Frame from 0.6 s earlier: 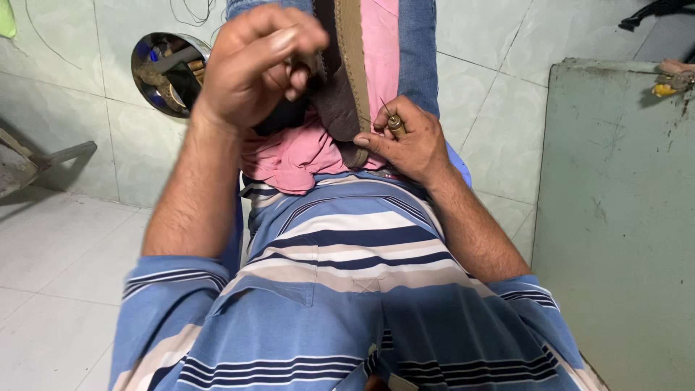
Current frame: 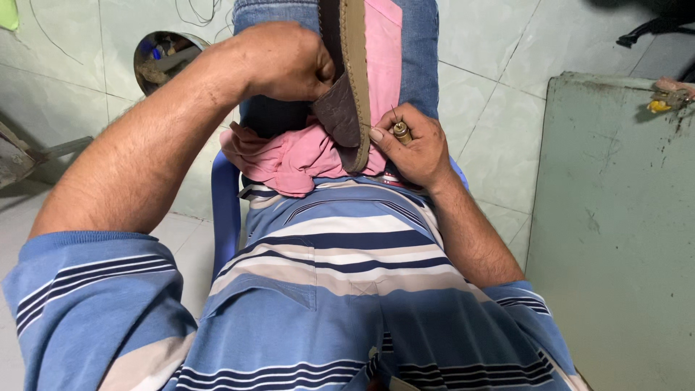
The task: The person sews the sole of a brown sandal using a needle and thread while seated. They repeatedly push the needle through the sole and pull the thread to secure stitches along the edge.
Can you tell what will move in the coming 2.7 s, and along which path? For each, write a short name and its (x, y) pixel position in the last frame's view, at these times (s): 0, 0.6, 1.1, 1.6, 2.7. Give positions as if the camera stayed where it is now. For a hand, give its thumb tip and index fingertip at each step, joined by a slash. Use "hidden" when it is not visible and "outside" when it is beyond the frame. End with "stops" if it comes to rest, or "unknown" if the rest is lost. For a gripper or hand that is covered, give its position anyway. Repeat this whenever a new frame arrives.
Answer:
brown sandal: (347, 87) (347, 86) (341, 87) (341, 80) (332, 90)
brass-handled stitching awl: (402, 131) (422, 144) (406, 151) (442, 92) (519, 97)
thin dark sewing thread: hidden hidden (364, 141) (368, 117) (399, 93)
left hand: (321, 89)/(315, 94) (372, 152)/(331, 47) (372, 140)/(326, 49) (369, 134)/(354, 64) (353, 117)/(343, 69)
right hand: (373, 130)/(383, 131) (397, 151)/(403, 153) (377, 149)/(392, 160) (430, 76)/(422, 103) (508, 77)/(505, 58)

